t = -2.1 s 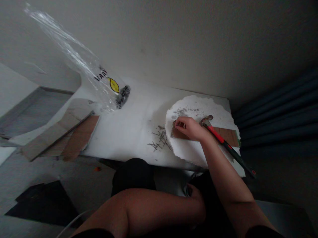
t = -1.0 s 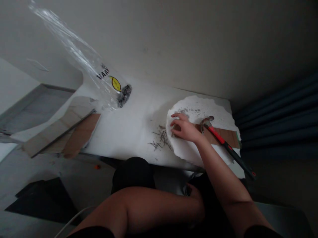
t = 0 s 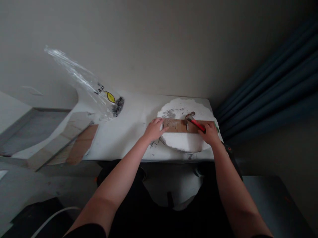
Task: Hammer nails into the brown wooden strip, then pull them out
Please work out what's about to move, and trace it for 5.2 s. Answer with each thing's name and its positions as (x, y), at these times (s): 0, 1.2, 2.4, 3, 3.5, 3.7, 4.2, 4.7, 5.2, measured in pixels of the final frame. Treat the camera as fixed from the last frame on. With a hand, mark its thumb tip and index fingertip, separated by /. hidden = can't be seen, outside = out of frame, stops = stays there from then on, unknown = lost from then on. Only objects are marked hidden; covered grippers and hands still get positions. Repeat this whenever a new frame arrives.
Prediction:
left hand: (168, 128)/(165, 121) (170, 126)/(169, 118) (174, 133)/(166, 121) (180, 142)/(175, 129) (179, 143)/(175, 132) (179, 144)/(176, 131) (175, 135)/(168, 125) (172, 130)/(167, 122) (148, 134)/(149, 133)

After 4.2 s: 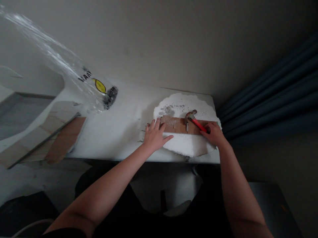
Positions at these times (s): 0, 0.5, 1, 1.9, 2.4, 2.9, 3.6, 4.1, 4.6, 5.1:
claw hammer with red and black handle: (202, 128) (202, 128) (202, 127) (202, 128) (202, 127) (202, 127) (202, 127) (203, 125) (196, 116) (184, 127)
small metal nail: hidden hidden hidden (152, 123) (165, 123) stops
left hand: (172, 136)/(165, 124) (169, 131)/(164, 120) (143, 132)/(144, 130) (151, 124)/(151, 124) (166, 126)/(166, 126) (162, 123)/(164, 122) (163, 123)/(165, 123) (163, 124)/(166, 117) (163, 125)/(165, 115) (163, 125)/(162, 114)
right hand: (201, 131)/(205, 130) (201, 131)/(204, 130) (202, 131)/(204, 130) (202, 132)/(205, 131) (202, 131)/(204, 130) (202, 132)/(204, 130) (202, 132)/(203, 130) (204, 129)/(205, 127) (197, 122)/(194, 127) (187, 132)/(185, 137)

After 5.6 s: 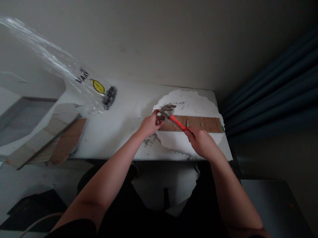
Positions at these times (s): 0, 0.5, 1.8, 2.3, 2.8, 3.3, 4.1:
claw hammer with red and black handle: (181, 126) (181, 124) (184, 123) (187, 124) stops
left hand: (162, 123)/(161, 112) (162, 124)/(162, 112) (157, 123)/(158, 121) (157, 129)/(164, 125) (160, 141)/(167, 136) (158, 127)/(160, 124) (173, 146)/(170, 137)

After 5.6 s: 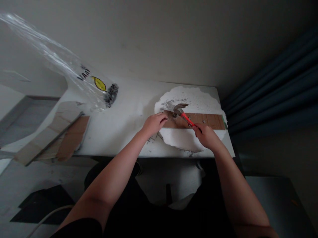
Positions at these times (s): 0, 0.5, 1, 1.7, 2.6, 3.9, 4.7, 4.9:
claw hammer with red and black handle: (189, 121) (189, 121) (189, 121) (187, 119) (184, 121) (179, 127) (189, 122) (190, 122)
left hand: (166, 121)/(167, 121) (164, 119)/(165, 118) (164, 119)/(165, 119) (163, 119)/(165, 119) (163, 119)/(165, 118) (156, 120)/(160, 119) (158, 122)/(164, 121) (157, 122)/(164, 122)
right hand: (193, 127)/(192, 132) (193, 127)/(192, 132) (193, 127)/(192, 132) (191, 126)/(190, 130) (188, 129)/(186, 133) (185, 132)/(183, 134) (193, 128)/(191, 131) (194, 128)/(192, 131)

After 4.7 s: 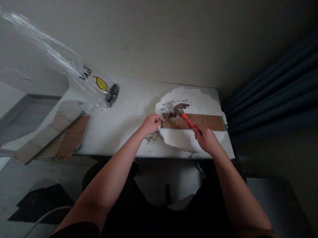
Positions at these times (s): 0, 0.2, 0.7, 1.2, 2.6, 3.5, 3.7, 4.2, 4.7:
small metal nail: hidden hidden hidden hidden (151, 121) (166, 117) stops
left hand: (159, 122)/(164, 122) (158, 123)/(165, 122) (160, 123)/(163, 123) (161, 123)/(162, 126) (149, 124)/(150, 123) (167, 120)/(168, 119) stops

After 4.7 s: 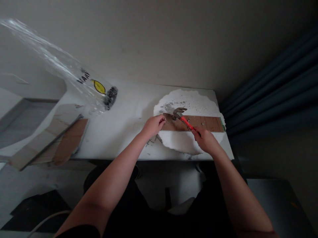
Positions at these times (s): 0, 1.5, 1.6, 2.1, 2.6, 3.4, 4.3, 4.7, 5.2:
claw hammer with red and black handle: (188, 124) (181, 126) (182, 125) (182, 125) (181, 127) (181, 128) (187, 126) stops
small metal nail: hidden hidden hidden hidden hidden hidden hidden (149, 123) (147, 104)
left hand: (164, 122)/(166, 123) (164, 123)/(165, 124) (164, 123)/(165, 124) (164, 124)/(165, 124) (163, 124)/(164, 121) (151, 121)/(153, 119) (151, 135)/(152, 133) (146, 128)/(148, 128) (149, 108)/(149, 105)
right hand: (192, 130)/(190, 133) (187, 133)/(185, 134) (188, 132)/(185, 133) (187, 132)/(185, 134) (186, 133)/(185, 136) (186, 134)/(184, 134) (191, 133)/(189, 135) stops

